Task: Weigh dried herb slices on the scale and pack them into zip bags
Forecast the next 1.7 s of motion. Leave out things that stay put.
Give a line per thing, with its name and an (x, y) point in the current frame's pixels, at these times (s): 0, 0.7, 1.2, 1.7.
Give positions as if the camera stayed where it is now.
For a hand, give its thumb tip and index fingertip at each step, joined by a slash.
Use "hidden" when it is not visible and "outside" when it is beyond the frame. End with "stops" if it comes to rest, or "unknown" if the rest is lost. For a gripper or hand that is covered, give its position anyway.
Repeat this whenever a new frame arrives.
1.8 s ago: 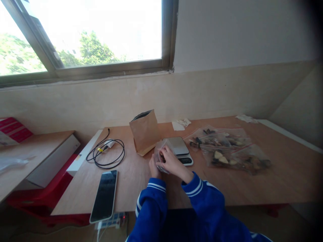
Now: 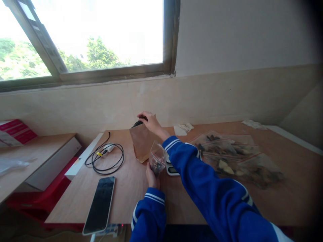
brown paper pouch: (143, 141) (148, 142) (150, 142) (150, 141)
long dark herb slice: (143, 118) (149, 122) hidden hidden
right hand: (139, 118)/(136, 118) (144, 125)/(144, 120) (145, 128)/(149, 123) (149, 124)/(147, 122)

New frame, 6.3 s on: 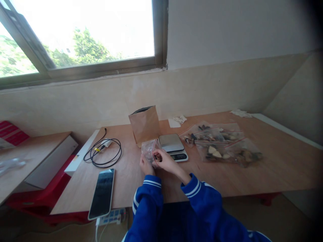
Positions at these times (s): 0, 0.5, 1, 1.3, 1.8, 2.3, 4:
small dark herb slice: (158, 157) (158, 158) (162, 123) (152, 103) (149, 117) (146, 106) hidden
right hand: (154, 163)/(152, 156) (155, 163)/(152, 158) (157, 125)/(159, 121) (145, 106)/(147, 103) (146, 119)/(146, 118) (142, 107)/(143, 107) (155, 143)/(154, 141)

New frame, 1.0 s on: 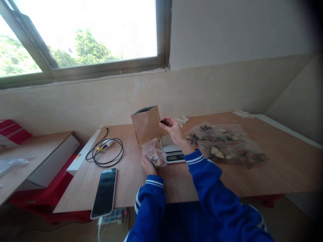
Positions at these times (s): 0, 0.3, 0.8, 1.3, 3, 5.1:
small dark herb slice: (165, 123) (154, 103) (151, 117) (149, 106) hidden hidden
right hand: (159, 125)/(162, 121) (148, 106)/(150, 103) (148, 119)/(149, 118) (144, 107)/(146, 106) (157, 143)/(155, 141) (155, 142)/(151, 146)

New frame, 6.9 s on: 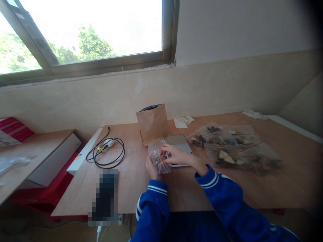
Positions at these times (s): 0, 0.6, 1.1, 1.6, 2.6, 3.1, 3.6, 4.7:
clear zip bag of herb slices: (158, 157) (157, 155) (157, 155) (158, 156) (159, 156) (162, 156) (165, 155) (155, 158)
brown and tan herb slice: (165, 155) (168, 120) (159, 108) (153, 107) hidden hidden hidden hidden
right hand: (162, 163)/(162, 158) (165, 125)/(172, 124) (155, 108)/(160, 107) (150, 109)/(153, 107) (155, 118)/(154, 116) (165, 137)/(166, 139) (169, 161)/(171, 152) (230, 148)/(228, 149)

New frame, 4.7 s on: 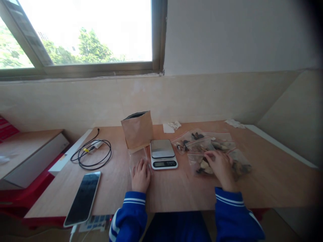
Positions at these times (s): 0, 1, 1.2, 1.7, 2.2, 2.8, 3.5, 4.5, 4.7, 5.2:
clear zip bag of herb slices: (138, 161) (130, 177) stops
clear zip bag of mixed herb slices: (206, 165) (161, 166) (159, 168) (164, 174) (153, 178) (156, 174) (152, 175) (144, 164) (143, 161) (143, 161)
pale herb slice: hidden hidden hidden hidden hidden hidden (152, 172) (154, 157) (158, 137) (144, 111)
left hand: (146, 170)/(148, 162) (163, 172)/(168, 175) (164, 174)/(166, 182) (151, 170)/(149, 181) (147, 172)/(161, 170) (148, 173)/(152, 168) (141, 170)/(151, 170) (134, 161)/(143, 158) stops
right hand: (207, 154)/(206, 155) (165, 177)/(162, 177) (165, 178)/(164, 180) (181, 168)/(182, 178) (170, 173)/(168, 177) (155, 172)/(151, 165) (150, 173)/(154, 163) (157, 157)/(159, 152) (164, 138)/(166, 134) (143, 111)/(141, 110)

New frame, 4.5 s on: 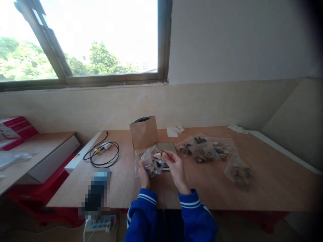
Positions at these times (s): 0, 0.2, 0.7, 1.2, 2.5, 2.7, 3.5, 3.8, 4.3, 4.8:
clear zip bag of mixed herb slices: (150, 162) (149, 159) (149, 159) (149, 160) (150, 157) (150, 155) (152, 155) (151, 155) (149, 157) (150, 158)
pale herb slice: (159, 156) (163, 138) (151, 115) hidden hidden hidden hidden hidden hidden hidden
round reddish-brown herb slice: hidden hidden hidden hidden (158, 158) (158, 154) (161, 155) (160, 154) (154, 131) (143, 119)
left hand: (141, 160)/(149, 158) (140, 161)/(148, 157) (140, 161)/(147, 158) (140, 161)/(147, 159) (151, 168)/(151, 161) (150, 164)/(149, 158) (154, 165)/(152, 158) (152, 163)/(150, 159) (147, 162)/(147, 159) (147, 162)/(147, 158)
right hand: (163, 155)/(164, 151) (169, 139)/(170, 135) (150, 115)/(148, 114) (149, 122)/(146, 123) (153, 165)/(151, 158) (153, 159)/(152, 155) (156, 162)/(153, 155) (155, 160)/(154, 156) (154, 130)/(155, 128) (141, 119)/(141, 118)

